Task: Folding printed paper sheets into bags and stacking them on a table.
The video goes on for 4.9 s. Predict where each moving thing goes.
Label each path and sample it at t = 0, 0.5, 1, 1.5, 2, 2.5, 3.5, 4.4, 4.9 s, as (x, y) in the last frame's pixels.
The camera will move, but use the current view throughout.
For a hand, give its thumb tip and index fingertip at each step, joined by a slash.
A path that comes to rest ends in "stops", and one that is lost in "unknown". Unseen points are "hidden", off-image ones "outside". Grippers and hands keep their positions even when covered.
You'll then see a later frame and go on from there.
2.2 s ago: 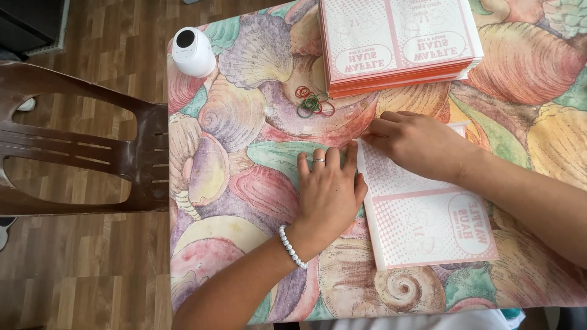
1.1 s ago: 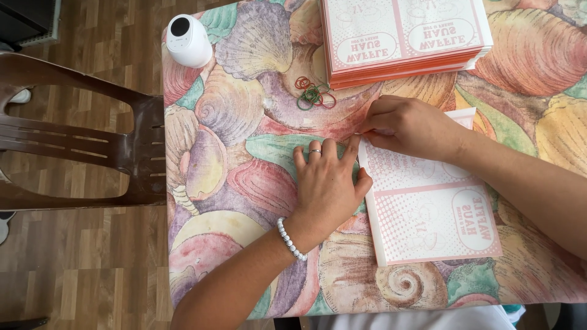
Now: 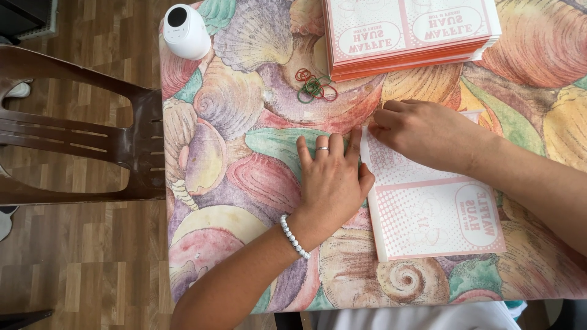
printed Waffle Haus paper sheet (bag): (431, 185) (433, 185) (436, 188) (438, 189) (439, 188) (438, 189) (437, 188) (436, 186) (471, 116)
left hand: (363, 168)/(356, 127) (364, 169)/(357, 127) (369, 166)/(382, 131) (371, 160)/(382, 124) (372, 158)/(385, 124) (371, 147)/(397, 126) (375, 149)/(403, 125) (392, 150)/(378, 138) (403, 142)/(400, 116)
right hand: (387, 131)/(394, 136) (385, 131)/(385, 135) (424, 122)/(394, 122) (470, 126)/(449, 125) (470, 129)/(438, 123) (470, 126)/(422, 119) (466, 124)/(442, 117) (478, 131)/(480, 91) (496, 117)/(498, 99)

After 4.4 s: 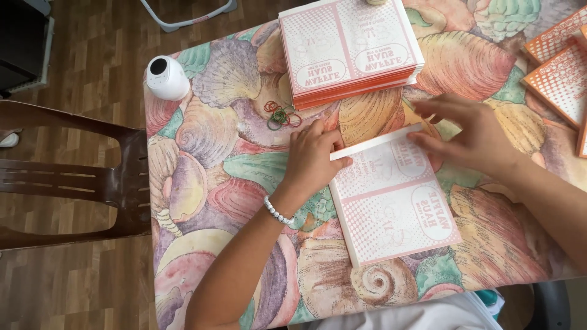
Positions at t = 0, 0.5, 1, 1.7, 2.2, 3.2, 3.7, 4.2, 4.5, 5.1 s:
printed Waffle Haus paper sheet (bag): (390, 191) (406, 129) (408, 161) (380, 151) (396, 149) (376, 149) (349, 169) (356, 160) (362, 163) (372, 180)
left hand: (351, 163)/(337, 154) (352, 155)/(350, 134) (340, 141)/(346, 132) (331, 121)/(336, 106) (366, 161)/(343, 120) (332, 135)/(330, 127) (330, 143)/(326, 139) (317, 139)/(311, 135) (319, 142)/(317, 137) (324, 150)/(321, 141)
right hand: (413, 140)/(411, 108) (427, 127)/(427, 113) (444, 132)/(432, 128) (450, 130)/(432, 70) (403, 141)/(399, 80) (407, 144)/(416, 105) (400, 186)/(398, 164) (400, 160)/(415, 87) (401, 138)/(406, 124) (417, 128)/(416, 129)

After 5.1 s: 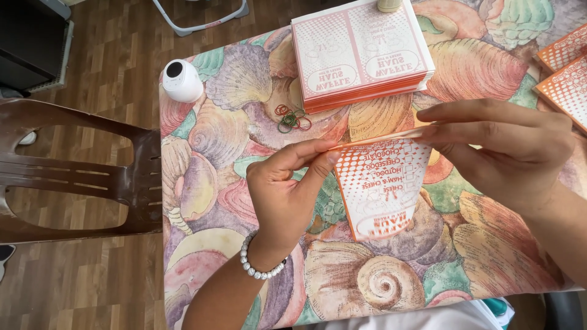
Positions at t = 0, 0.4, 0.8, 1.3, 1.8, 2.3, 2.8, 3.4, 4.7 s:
printed Waffle Haus paper sheet (bag): (381, 183) (359, 188) (347, 176) (361, 162) (369, 161) (413, 180) (391, 149) (406, 158) (406, 158)
left hand: (334, 153)/(331, 145) (329, 153)/(330, 147) (330, 151)/(330, 145) (321, 143)/(317, 134) (327, 147)/(327, 140) (350, 161)/(351, 157) (340, 150)/(338, 144) (360, 169)/(365, 150) (370, 189)/(369, 147)
right hand: (426, 134)/(425, 134) (412, 166)/(406, 142) (396, 189)/(390, 172) (409, 154)/(413, 118) (420, 142)/(427, 125) (429, 118)/(439, 100) (349, 167)/(357, 163) (375, 199)/(377, 193) (392, 202)/(383, 191)

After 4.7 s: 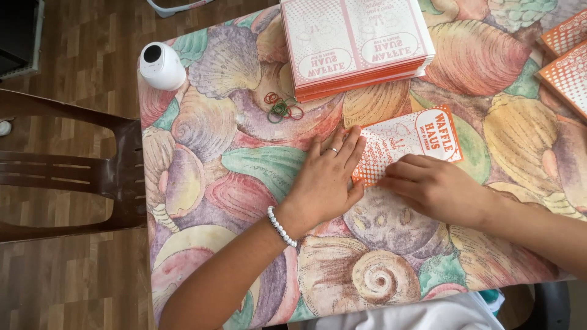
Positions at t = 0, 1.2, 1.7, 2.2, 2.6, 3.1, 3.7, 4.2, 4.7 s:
printed Waffle Haus paper sheet (bag): (404, 148) (402, 146) (398, 145) (400, 146) (403, 145) (398, 149) (440, 159) hidden hidden
left hand: (365, 181)/(364, 137) (367, 179)/(365, 132) (365, 181)/(365, 136) (367, 181)/(367, 138) (363, 184)/(364, 140) (361, 137)/(351, 119) (398, 143)/(378, 142) (354, 96)/(332, 53) (328, 78)/(330, 71)
right hand: (388, 195)/(379, 183) (427, 173)/(415, 152) (422, 120)/(412, 110) (440, 182)/(422, 169) (401, 150)/(385, 136) (425, 129)/(411, 117) (419, 140)/(426, 134) (517, 24)/(525, 4) (335, 85)/(332, 68)

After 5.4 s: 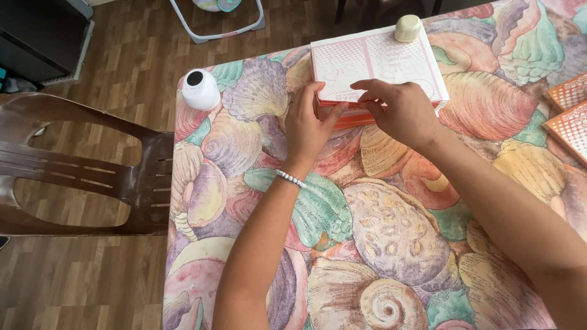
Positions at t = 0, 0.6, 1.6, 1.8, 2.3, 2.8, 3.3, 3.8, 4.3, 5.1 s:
printed Waffle Haus paper sheets: (376, 66) (379, 68) (379, 68) (377, 68) (375, 70) (365, 77) (354, 95) (394, 92) (400, 102) (398, 105)
left hand: (349, 103)/(325, 86) (346, 106)/(332, 100) (345, 107)/(340, 106) (343, 107)/(340, 101) (341, 101)/(337, 100) (278, 74)/(312, 93) (298, 92)/(293, 103) (330, 105)/(328, 86) (338, 111)/(338, 102) (331, 116)/(334, 106)
right hand: (365, 103)/(358, 91) (376, 92)/(373, 92) (361, 96)/(361, 91) (355, 107)/(358, 97) (357, 101)/(357, 95) (349, 119)/(334, 96) (398, 20)/(396, 9) (427, 98)/(439, 91) (438, 111)/(446, 93) (439, 115)/(467, 65)

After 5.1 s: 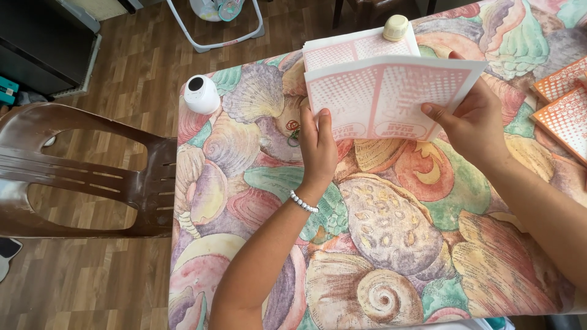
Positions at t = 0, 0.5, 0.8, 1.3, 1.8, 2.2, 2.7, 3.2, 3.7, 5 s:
printed Waffle Haus paper sheets: (387, 99) (390, 103) (389, 101) (389, 98) (387, 106) (408, 190) (402, 196) stops
left hand: (323, 112)/(326, 102) (323, 115)/(326, 117) (325, 115)/(329, 111) (326, 117)/(330, 113) (326, 120)/(329, 111) (322, 170)/(324, 156) (335, 163)/(340, 156) (334, 162)/(338, 164) (341, 163)/(340, 165) (328, 168)/(331, 170)
right hand: (425, 107)/(450, 58) (428, 106)/(449, 59) (424, 110)/(428, 90) (424, 104)/(492, 31) (365, 70)/(378, 75) (381, 132)/(383, 134) (368, 154)/(369, 154) (380, 151)/(379, 154) (386, 166)/(370, 160) (378, 170)/(363, 163)

